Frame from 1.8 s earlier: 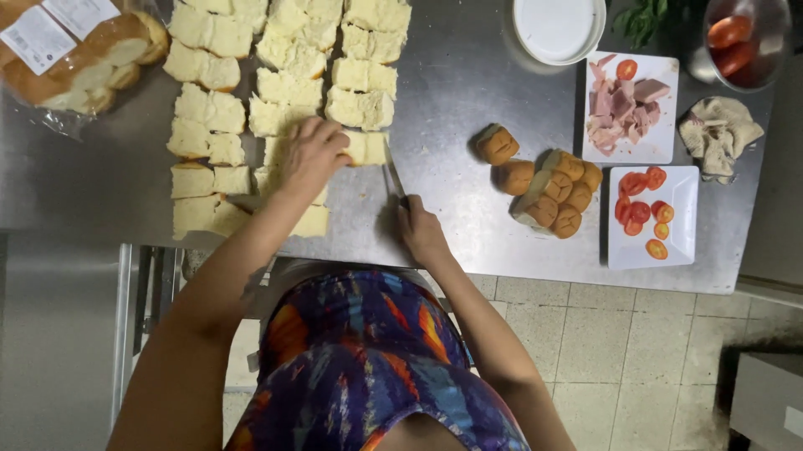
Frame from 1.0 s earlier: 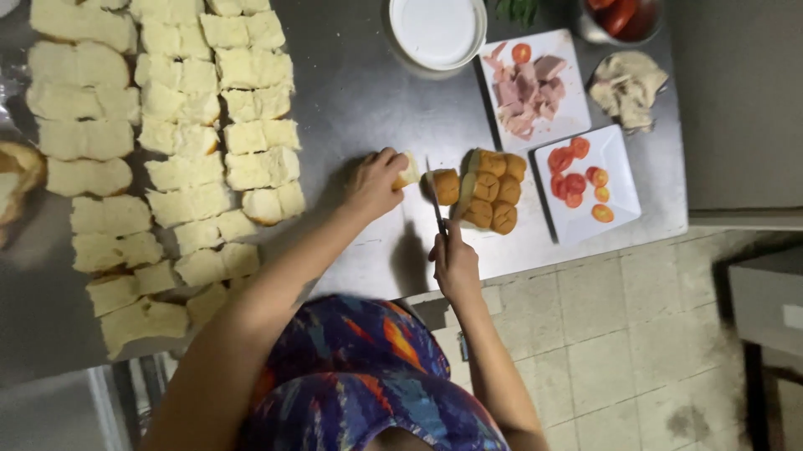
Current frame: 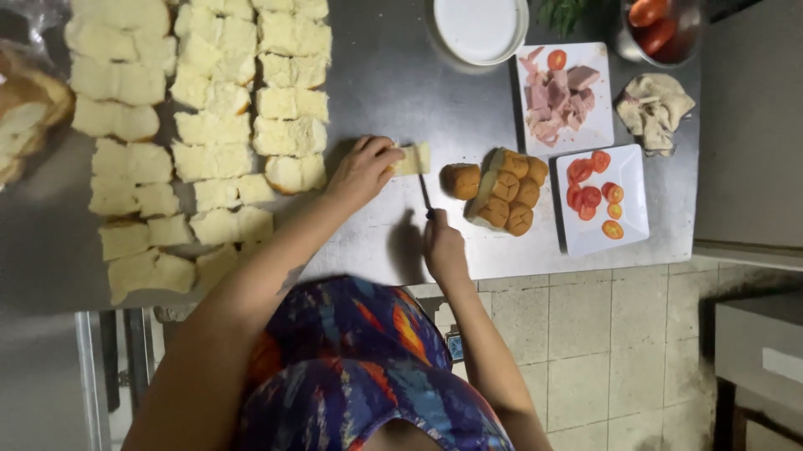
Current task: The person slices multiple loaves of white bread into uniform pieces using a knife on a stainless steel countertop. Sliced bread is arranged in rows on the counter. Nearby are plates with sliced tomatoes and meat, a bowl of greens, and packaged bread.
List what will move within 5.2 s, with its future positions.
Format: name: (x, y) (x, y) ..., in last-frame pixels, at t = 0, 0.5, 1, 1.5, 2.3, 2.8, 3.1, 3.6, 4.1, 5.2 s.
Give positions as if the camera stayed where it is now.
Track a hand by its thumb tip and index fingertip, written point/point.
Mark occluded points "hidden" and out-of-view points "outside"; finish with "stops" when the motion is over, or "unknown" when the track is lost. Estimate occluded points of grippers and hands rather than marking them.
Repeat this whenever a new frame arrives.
black-handled knife: (425, 197) (353, 235) (492, 239) (448, 220) (438, 249) (355, 258) (528, 205) (508, 206) (559, 214) (398, 173)
small bread roll: (408, 159) (311, 207) (302, 206) stops
small bread roll: (462, 180) (462, 180) (467, 184) (438, 188) (418, 220) (310, 242) hidden hidden hidden (318, 238)
small bread roll: (512, 163) (512, 163) (512, 163) (512, 163) (512, 163) (512, 163) (512, 163) (461, 175) (411, 186) (402, 174)
small bread roll: (536, 170) (536, 170) (536, 170) (536, 170) (536, 170) (536, 170) (536, 170) (484, 184) (432, 197) (446, 226)
small bread roll: (527, 193) (527, 193) (527, 193) (527, 193) (527, 193) (527, 193) (527, 193) (487, 200) (492, 175) (492, 175)
small bread roll: (503, 185) (503, 185) (503, 185) (503, 185) (503, 185) (503, 185) (503, 185) (466, 209) (483, 199) (483, 199)
small bread roll: (492, 212) (492, 212) (492, 212) (492, 212) (492, 212) (492, 212) (492, 212) (473, 232) (497, 228) (496, 232)
small bread roll: (519, 219) (519, 219) (519, 219) (519, 219) (519, 219) (519, 219) (509, 222) (493, 227) (527, 231) (523, 238)
left hand: (391, 173)/(402, 159) (291, 231)/(291, 219) (457, 207)/(473, 178) (430, 204)/(436, 191) (403, 230)/(414, 215) (297, 257)/(292, 249) (367, 252)/(361, 232) (450, 200)/(493, 189) (411, 217)/(427, 173) (391, 192)/(392, 173)
right hand: (428, 223)/(428, 219) (366, 261)/(367, 257) (486, 265)/(485, 253) (448, 248)/(448, 242) (443, 272)/(439, 274) (373, 283)/(371, 285) (487, 223)/(524, 215) (476, 237)/(513, 215) (507, 223)/(552, 224) (411, 231)/(411, 198)

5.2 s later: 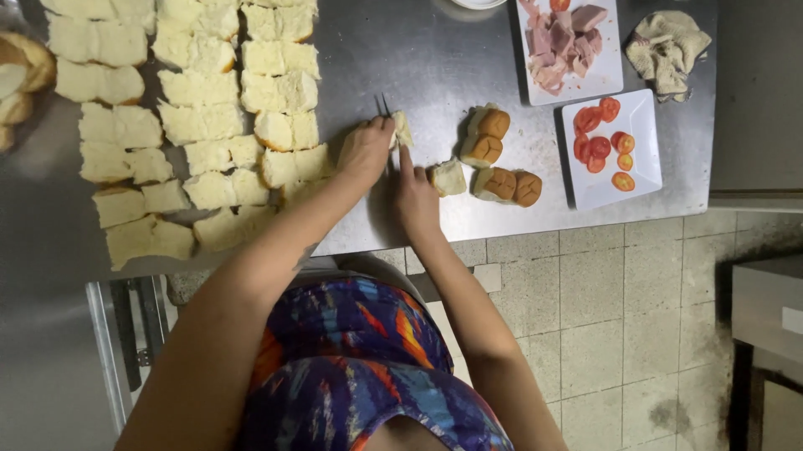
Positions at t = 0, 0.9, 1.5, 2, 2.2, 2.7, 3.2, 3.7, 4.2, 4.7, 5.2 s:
black-handled knife: (390, 123) (342, 245) (332, 198) (366, 184) (442, 165) (481, 151) (405, 131) (414, 127) (431, 89) (523, 83) (516, 125)
small bread roll: (397, 130) (317, 233) (322, 231) (314, 230) stops
small bread roll: (448, 178) (448, 178) (448, 178) (448, 178) (462, 169) (431, 141) (392, 108) (389, 95) (375, 22) outside outside
small bread roll: (491, 123) (491, 123) (491, 123) (491, 123) (491, 123) (491, 123) (491, 123) (491, 123) (491, 123) (491, 123) (463, 125)
left hand: (386, 148)/(386, 127) (301, 241)/(293, 224) (308, 243)/(300, 208) (309, 247)/(303, 208) (348, 215)/(342, 177) (429, 158)/(434, 127) (390, 132)/(384, 98) (383, 114)/(375, 85) (369, 44)/(377, 33) outside (475, 133)/(484, 102)
right hand: (407, 185)/(405, 148) (375, 263)/(360, 247) (344, 231)/(339, 191) (373, 213)/(375, 186) (439, 192)/(451, 175) (473, 182)/(477, 165) (418, 171)/(413, 148) (421, 168)/(421, 147) (430, 127)/(437, 101) (512, 123)/(523, 105) (488, 161)/(527, 127)

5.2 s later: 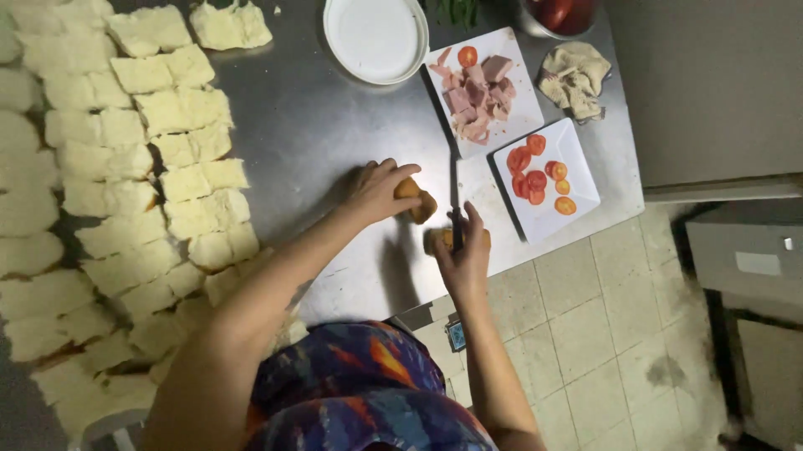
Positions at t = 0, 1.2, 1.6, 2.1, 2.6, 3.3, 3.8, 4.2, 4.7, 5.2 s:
black-handled knife: (454, 200) (400, 137) (382, 131) (417, 169) (436, 161) (374, 146) (296, 144) (328, 184) (325, 130) (411, 135)
small bread roll: (406, 190) (359, 167) (352, 175) (311, 153) (306, 150) (310, 152) (316, 148) (318, 151) (303, 108) (252, 62)
small bread roll: (423, 207) (384, 163) (410, 184) (410, 184) (410, 184) (410, 184) (410, 184) (410, 184) (410, 184) (405, 176)
left hand: (419, 203)/(421, 171) (368, 170)/(362, 173) (356, 172)/(341, 169) (312, 160)/(302, 152) (307, 161)/(295, 150) (313, 176)/(295, 142) (303, 165)/(299, 150) (310, 163)/(302, 148) (278, 119)/(276, 99) (367, 180)/(376, 130)
right hand: (436, 239)/(465, 201) (376, 175)/(391, 165) (366, 167)/(373, 190) (367, 225)/(387, 219) (383, 245)/(404, 244) (369, 204)/(356, 192) (320, 190)/(316, 167) (352, 222)/(344, 199) (337, 167)/(335, 148) (403, 164)/(409, 143)

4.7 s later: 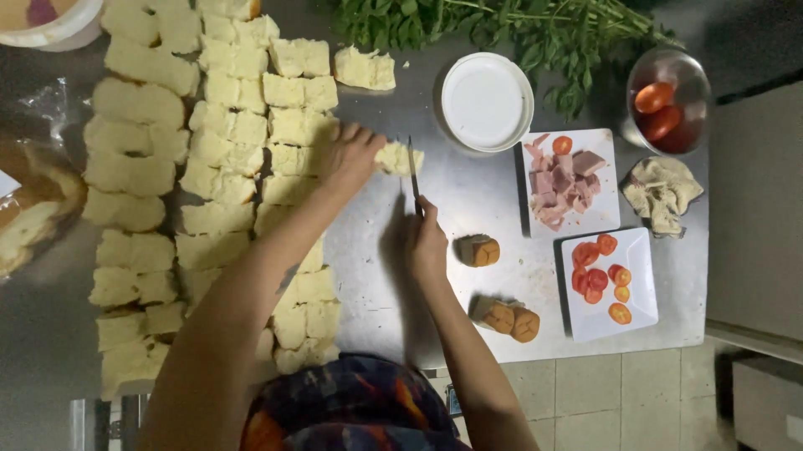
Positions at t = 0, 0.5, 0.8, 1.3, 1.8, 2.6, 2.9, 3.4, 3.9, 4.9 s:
black-handled knife: (415, 188) (494, 215) (510, 239) (428, 234) (419, 242) (425, 200) (528, 305) (526, 257) (401, 259) (402, 230)
small bread roll: (398, 159) (370, 112) stops
small bread roll: (479, 251) (473, 245) (470, 242) (414, 210) (414, 210) (377, 143) stops
small bread roll: (496, 316) (496, 316) (496, 316) (496, 316) (496, 316) (496, 316) (496, 321) (418, 240) (394, 234) (380, 177)
small bread roll: (524, 326) (524, 326) (524, 326) (524, 326) (524, 326) (524, 326) (523, 332) (504, 280) (507, 286) (507, 286)
left hand: (373, 163)/(379, 147) (436, 240)/(458, 198) (458, 252)/(472, 230) (406, 221)/(409, 206) (406, 220)/(409, 209) (375, 172)/(372, 148) (465, 323)/(492, 288) (422, 260)/(418, 229) (387, 251)/(389, 234) (355, 180)/(356, 171)
right hand: (416, 223)/(419, 205) (477, 238)/(489, 222) (489, 280)/(494, 250) (431, 271)/(431, 248) (423, 267)/(425, 256) (427, 229)/(437, 202) (517, 352)/(533, 311) (484, 290)/(519, 274) (405, 292)/(405, 271) (405, 260)/(408, 242)

